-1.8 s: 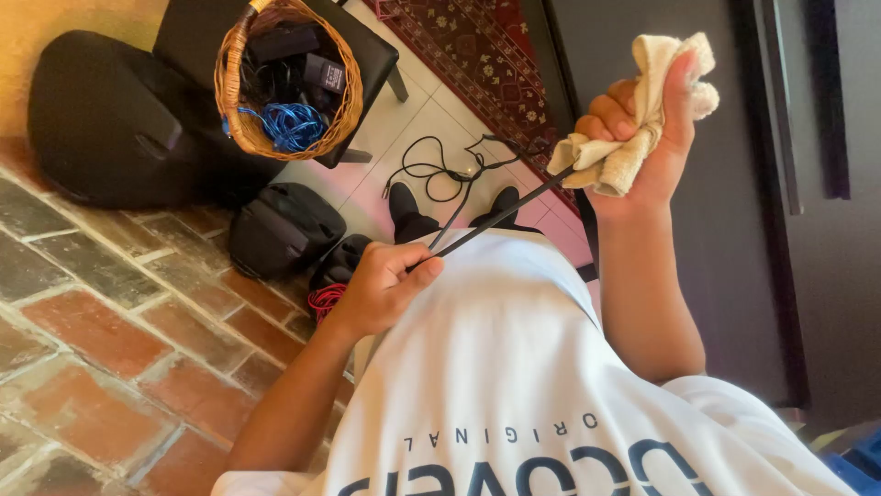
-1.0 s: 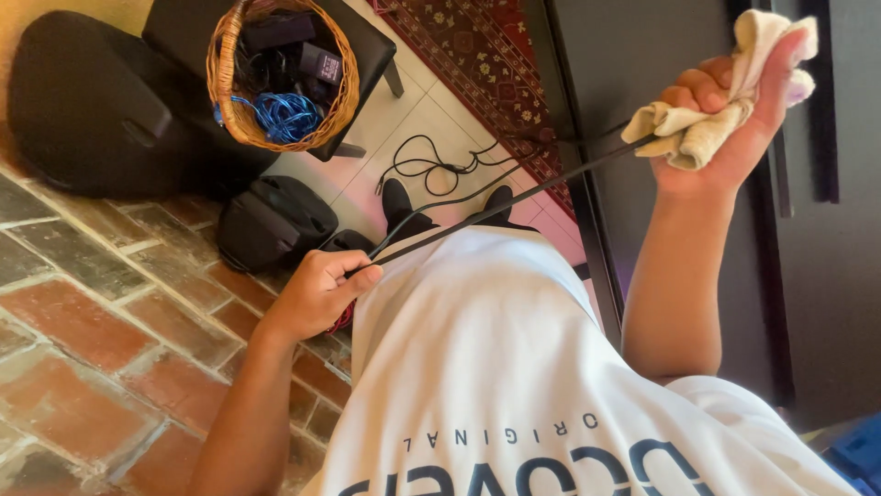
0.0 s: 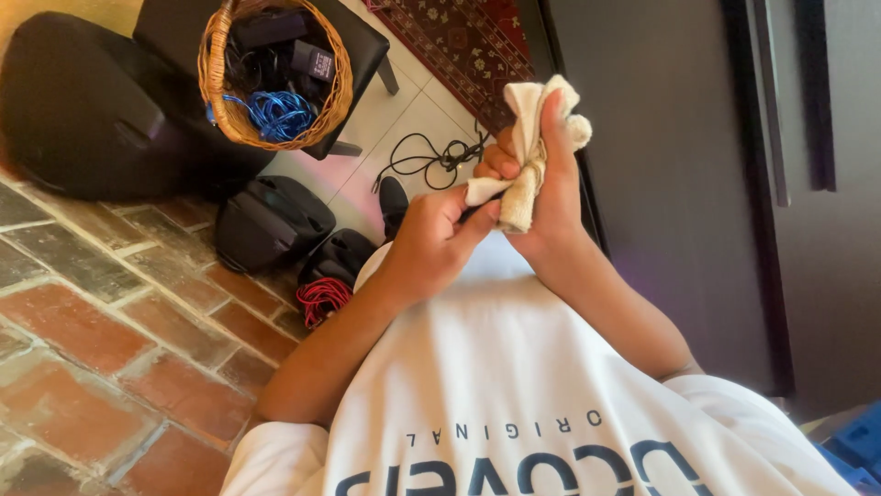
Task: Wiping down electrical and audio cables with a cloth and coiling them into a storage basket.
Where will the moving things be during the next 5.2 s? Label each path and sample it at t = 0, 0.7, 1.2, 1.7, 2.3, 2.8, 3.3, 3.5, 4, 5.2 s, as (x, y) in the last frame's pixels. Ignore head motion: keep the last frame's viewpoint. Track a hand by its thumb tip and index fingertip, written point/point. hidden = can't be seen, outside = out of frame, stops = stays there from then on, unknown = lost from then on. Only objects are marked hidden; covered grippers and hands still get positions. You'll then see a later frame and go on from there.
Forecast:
cream cleaning cloth: (529, 154) (602, 115) (570, 122) (533, 142) (568, 102) (580, 87) (581, 90) (562, 105) (502, 136) (530, 132)
black audio cable with metal plug: (471, 211) (486, 212) (482, 236) (468, 229) (493, 183) (489, 211) (518, 269) (513, 233) (475, 195) (481, 199)
left hand: (500, 206)/(505, 199) (418, 280)/(388, 298) (446, 291)/(429, 245) (504, 240)/(487, 204) (501, 225)/(466, 225) (449, 322)/(413, 307) (424, 404)/(421, 340) (463, 327)/(475, 274) (486, 221)/(477, 229) (506, 241)/(507, 198)
right hand: (567, 94)/(521, 116) (654, 53)/(603, 77) (621, 57)/(564, 100) (572, 88)/(521, 100) (608, 43)/(560, 67) (628, 25)/(583, 59) (619, 38)/(581, 64) (606, 54)/(560, 83) (520, 106)/(492, 120) (571, 100)/(517, 123)

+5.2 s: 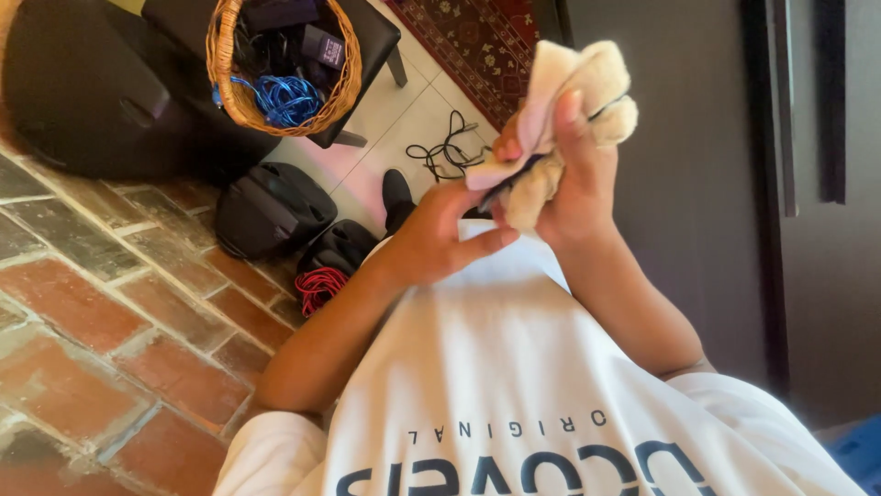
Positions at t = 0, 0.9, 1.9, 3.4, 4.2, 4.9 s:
cream cleaning cloth: (551, 127) (565, 124) (549, 133) (612, 96) (534, 142) (527, 144)
black audio cable with metal plug: (496, 193) (492, 198) (477, 210) (456, 198) (470, 198) (453, 211)
left hand: (518, 237)/(520, 194) (493, 236)/(450, 244) (475, 252)/(462, 236) (364, 260)/(341, 277) (504, 212)/(492, 199) (424, 241)/(413, 253)
right hand: (595, 95)/(537, 117) (602, 61)/(544, 87) (595, 78)/(540, 101) (667, 18)/(614, 57) (573, 86)/(517, 130) (567, 67)/(514, 104)

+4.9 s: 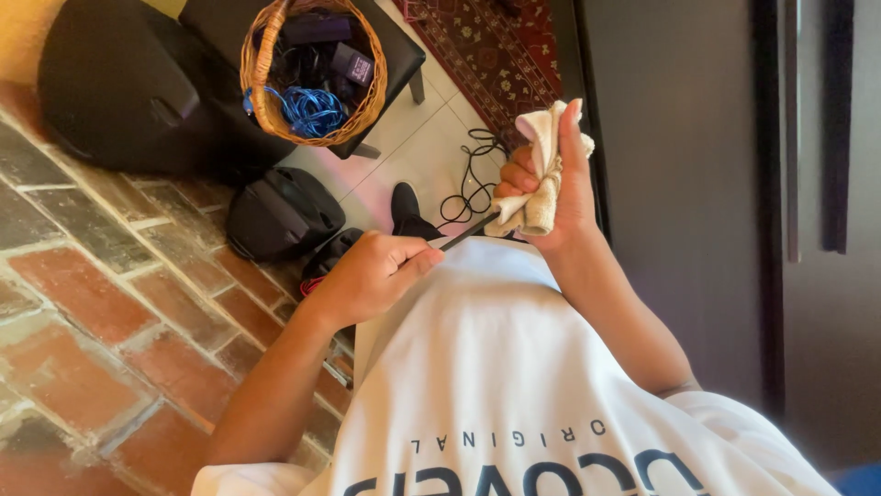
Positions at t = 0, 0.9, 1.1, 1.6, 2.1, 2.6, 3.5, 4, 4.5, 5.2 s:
cream cleaning cloth: (542, 172) (598, 138) (590, 141) (542, 170) (586, 153) (628, 140) (556, 179) (564, 159) (645, 121) (603, 135)
black audio cable with metal plug: (468, 231) (472, 256) (471, 225) (499, 212) (503, 221) (489, 232) (505, 240) (494, 222) (498, 235) (524, 239)
left hand: (438, 258)/(425, 269) (378, 292)/(368, 294) (426, 283)/(427, 268) (525, 224)/(518, 216) (478, 266)/(445, 264) (415, 300)/(381, 302) (525, 297)/(528, 251) (487, 268)/(453, 276) (419, 326)/(375, 335) (496, 280)/(485, 271)
right hand: (586, 104)/(532, 134) (665, 84)/(603, 104) (651, 86)/(596, 126) (563, 122)/(538, 146) (617, 99)/(581, 119) (673, 81)/(629, 102) (599, 126)/(557, 137) (592, 102)/(559, 126) (684, 71)/(643, 82) (647, 79)/(605, 110)

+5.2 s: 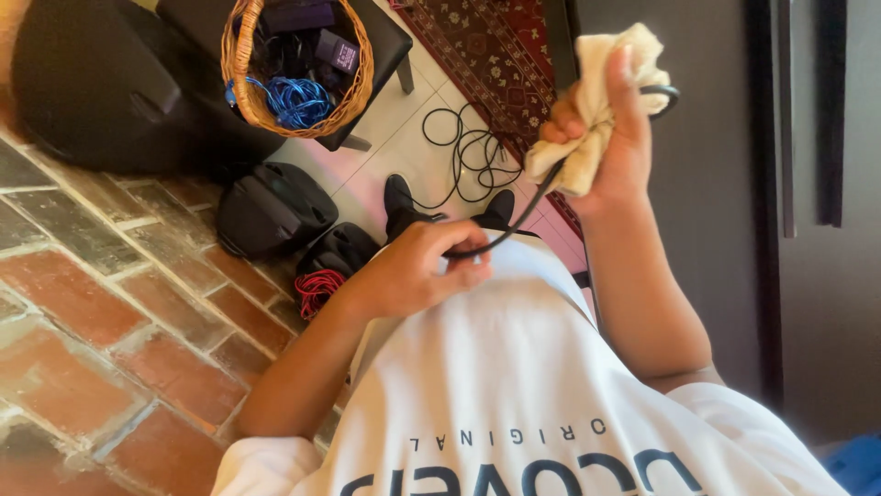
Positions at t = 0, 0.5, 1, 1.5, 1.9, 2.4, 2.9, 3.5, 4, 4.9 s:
cream cleaning cloth: (595, 116) (556, 131) (564, 135) (606, 118) (638, 108) (587, 124) (536, 150) (539, 147) (543, 150) (518, 228)
black audio cable with metal plug: (516, 225) (485, 144) (509, 187) (502, 193) (503, 196) (506, 196) (477, 208) (483, 201) (485, 197) (493, 231)
left hand: (488, 268)/(478, 258) (529, 169)/(519, 189) (490, 210)/(464, 229) (439, 239)/(412, 257) (423, 250)/(400, 261) (502, 219)/(482, 217) (475, 218)/(461, 225) (451, 236)/(431, 245) (428, 240)/(418, 241) (479, 247)/(469, 234)
right hand: (639, 56)/(597, 90) (601, 72)/(552, 96) (621, 65)/(562, 92) (667, 53)/(611, 81) (711, 47)/(650, 72) (639, 81)/(584, 90) (555, 91)/(532, 115) (565, 90)/(540, 114) (575, 114)/(554, 113) (534, 237)/(537, 211)

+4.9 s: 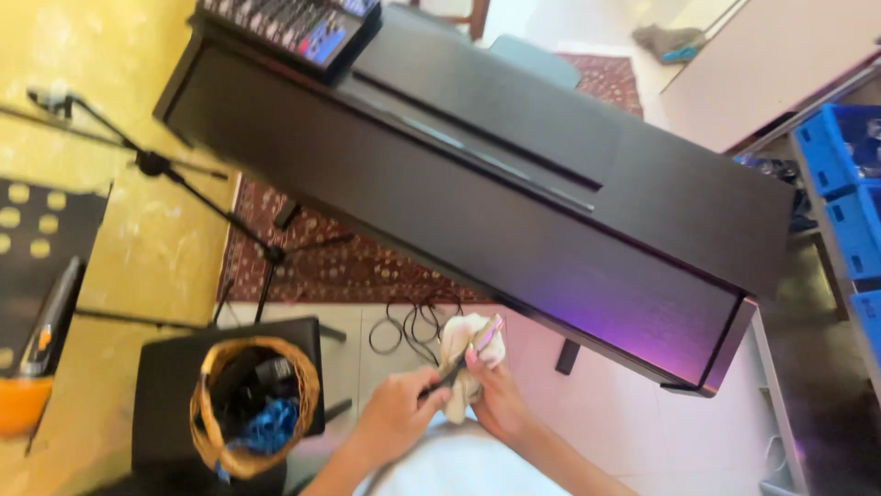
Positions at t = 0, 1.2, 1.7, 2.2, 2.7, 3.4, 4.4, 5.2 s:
cream cleaning cloth: (465, 355) (613, 322) (676, 224) (676, 206) (668, 222) stops
black audio cable with metal plug: (449, 375) (582, 308) (615, 276) (589, 279) (516, 337) (354, 386) (319, 398) (338, 418)
left hand: (445, 393)/(435, 392) (593, 317)/(574, 324) (623, 283)/(606, 296) (599, 284)/(582, 299) (515, 324)/(506, 343) (372, 380)/(375, 373) (358, 368)/(299, 350) (353, 470)/(349, 410)
right hand: (474, 353)/(464, 336) (612, 325)/(602, 312) (663, 238)/(686, 214) (650, 229)/(674, 193) (522, 347)/(513, 338) (396, 423)/(360, 400) (413, 389)/(406, 384) (401, 398)/(392, 382)

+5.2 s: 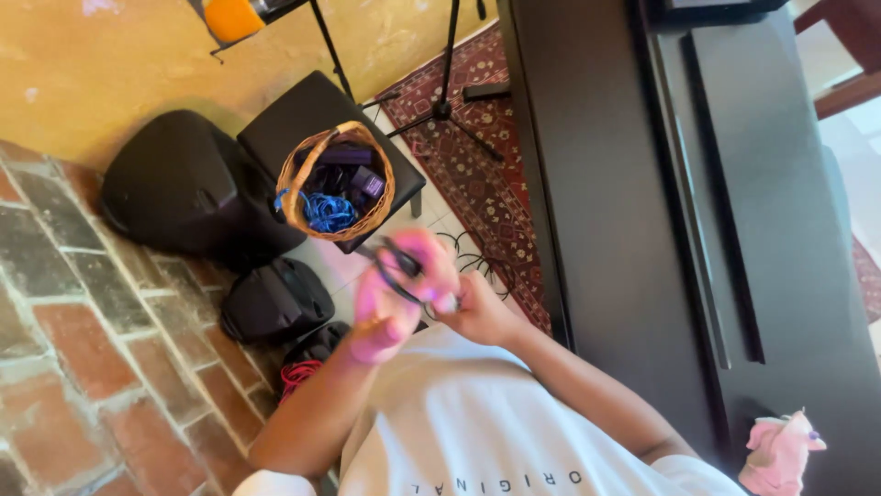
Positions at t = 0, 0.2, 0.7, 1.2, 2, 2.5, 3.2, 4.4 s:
black audio cable with metal plug: (399, 270) (379, 259) (438, 284) (435, 263) (443, 256) (465, 288) (420, 248) (460, 315)
left hand: (400, 323)/(430, 278) (460, 296)/(430, 223) (467, 311)/(417, 312) (453, 290)/(478, 280) (481, 280)/(439, 289) (482, 317)/(443, 326) (451, 266)/(466, 222) (459, 359)/(460, 364)
right hand: (437, 308)/(443, 291) (434, 322)/(436, 319) (468, 296)/(474, 288) (446, 293)/(450, 286) (480, 275)/(466, 268) (467, 258)/(464, 255) (458, 272)/(451, 288) (458, 288)/(458, 281)

